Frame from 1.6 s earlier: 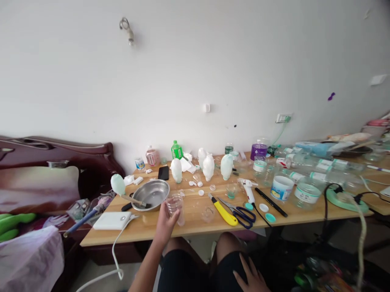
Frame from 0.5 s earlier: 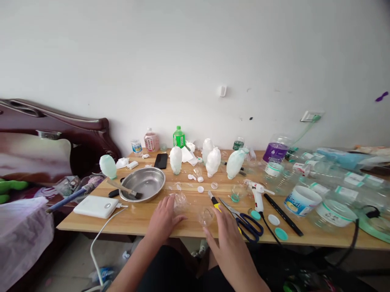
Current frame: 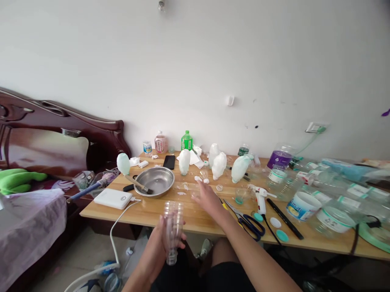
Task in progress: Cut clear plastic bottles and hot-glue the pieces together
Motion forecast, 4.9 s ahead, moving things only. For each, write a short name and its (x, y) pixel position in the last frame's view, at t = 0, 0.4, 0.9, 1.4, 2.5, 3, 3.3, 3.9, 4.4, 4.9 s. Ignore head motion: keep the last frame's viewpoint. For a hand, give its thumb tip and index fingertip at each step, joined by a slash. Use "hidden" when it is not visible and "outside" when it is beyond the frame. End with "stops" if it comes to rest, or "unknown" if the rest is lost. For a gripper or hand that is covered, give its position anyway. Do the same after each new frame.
ribbed clear plastic bottle section: (173, 230) (179, 225) (193, 241) (195, 247) (201, 264) outside (219, 264) (211, 206) (207, 200) (207, 200)
small clear plastic cup-shaped piece: (196, 195) (193, 193) (200, 228) (204, 236) (219, 260) (200, 241) (192, 232) (177, 217) (185, 204) (194, 201)
white hot glue gun: (260, 196) (260, 196) (260, 196) (260, 196) (260, 196) (260, 196) (260, 196) (260, 196) (261, 192) (258, 219)
left hand: (165, 215)/(179, 213) (180, 224)/(181, 211) (198, 251)/(193, 228) (207, 258)/(203, 240) (220, 286)/(217, 260) outside unknown
right hand: (196, 198)/(196, 182) (192, 199)/(191, 188) (195, 227)/(195, 228) (198, 236)/(198, 233) (214, 267)/(207, 253) outside/(211, 289) (224, 270)/(219, 264) (233, 205)/(237, 203) (256, 197)/(258, 198) (248, 221)/(248, 219)

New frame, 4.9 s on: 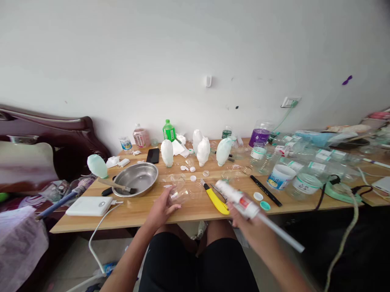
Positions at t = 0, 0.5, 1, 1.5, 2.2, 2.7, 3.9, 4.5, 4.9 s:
small clear plastic cup-shaped piece: (179, 194) (181, 205) stops
white hot glue gun: (239, 201) (203, 220) (201, 218) (201, 218) (204, 216) (227, 218) (202, 212) stops
left hand: (179, 205)/(176, 187) (184, 214)/(181, 196) (185, 215)/(185, 197) (185, 217)/(185, 197) (184, 215)/(184, 196) (183, 214)/(183, 195) (182, 214)/(180, 195) (185, 221)/(182, 191) (185, 215)/(182, 197)
right hand: (230, 205)/(231, 203) (200, 222)/(202, 222) (198, 220)/(202, 221) (199, 221)/(203, 223) (200, 223)/(205, 227) (217, 236)/(214, 218) (199, 221)/(198, 213) (198, 218)/(199, 217) (198, 217)/(202, 220)

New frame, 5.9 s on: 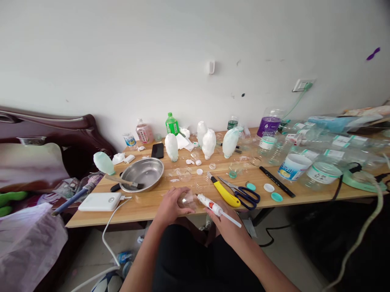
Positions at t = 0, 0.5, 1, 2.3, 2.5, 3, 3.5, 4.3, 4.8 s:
white hot glue gun: (211, 205) (211, 205) (212, 206) (211, 208) (209, 205) (208, 206) (208, 204) (208, 199) (210, 193)
left hand: (194, 213)/(189, 191) (194, 212)/(190, 190) (194, 213)/(189, 191) (193, 211)/(189, 189) (192, 207)/(188, 189) (191, 206)/(188, 189) (192, 209)/(189, 190) (193, 209)/(190, 190) (192, 204)/(190, 189)
right hand: (208, 208)/(211, 212) (208, 209)/(211, 211) (209, 210)/(210, 209) (206, 208)/(208, 211) (205, 209)/(207, 212) (205, 209)/(206, 209) (204, 207)/(205, 207) (205, 203)/(206, 202) (206, 196)/(206, 194)

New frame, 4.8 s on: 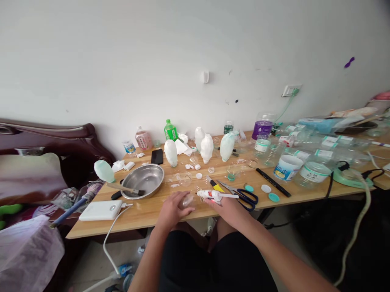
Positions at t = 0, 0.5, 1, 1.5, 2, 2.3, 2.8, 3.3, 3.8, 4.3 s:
small clear plastic cup-shaped piece: (187, 200) (190, 202) (191, 205) (191, 207) (176, 196) (176, 191) (180, 201) (180, 204) stops
white hot glue gun: (211, 195) (209, 199) (209, 202) (210, 205) (217, 208) (216, 210) (210, 210) (202, 210) (200, 209) (205, 211)
left hand: (193, 208)/(191, 193) (187, 197)/(190, 197) (188, 201)/(189, 195) (188, 205)/(188, 194) (177, 201)/(175, 190) (182, 202)/(175, 186) (178, 206)/(181, 190) (179, 212)/(184, 194) stops
right hand: (207, 199)/(207, 198) (205, 205)/(212, 209) unknown

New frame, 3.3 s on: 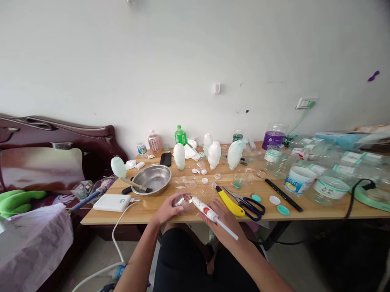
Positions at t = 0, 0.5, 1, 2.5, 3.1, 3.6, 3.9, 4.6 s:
small clear plastic cup-shaped piece: (184, 202) (183, 203) (184, 204) (183, 204) (184, 204) (191, 207) stops
white hot glue gun: (205, 210) (203, 210) (208, 211) (207, 212) (209, 216) (215, 221) (216, 217) (214, 211)
left hand: (183, 209)/(189, 194) (184, 210)/(190, 194) (185, 210)/(189, 196) (184, 212)/(187, 198) (188, 215)/(188, 197) (196, 221)/(192, 199) stops
right hand: (201, 212)/(208, 216) (199, 211)/(206, 214) (202, 212)/(210, 215) (203, 215)/(209, 217) (205, 219)/(213, 223) (211, 225)/(216, 229) (213, 220)/(216, 221) (210, 213)/(217, 217)

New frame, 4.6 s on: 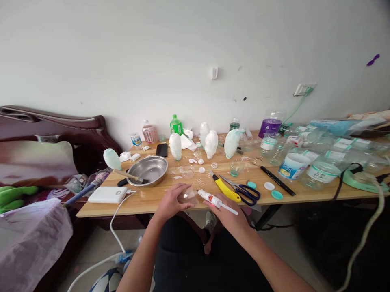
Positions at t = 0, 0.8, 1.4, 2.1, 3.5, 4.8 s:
small clear plastic cup-shaped piece: (188, 196) (182, 191) (180, 192) (183, 186) (185, 192) (187, 196)
left hand: (193, 206)/(192, 185) (185, 197)/(181, 182) (186, 196)/(183, 185) (187, 194)/(183, 178) (186, 194)/(184, 183) (185, 191)/(186, 190)
right hand: (207, 201)/(213, 204) (203, 199)/(205, 202) (206, 200)/(205, 200) (208, 199)/(209, 202) (205, 205)/(209, 206) (209, 206)/(214, 208)

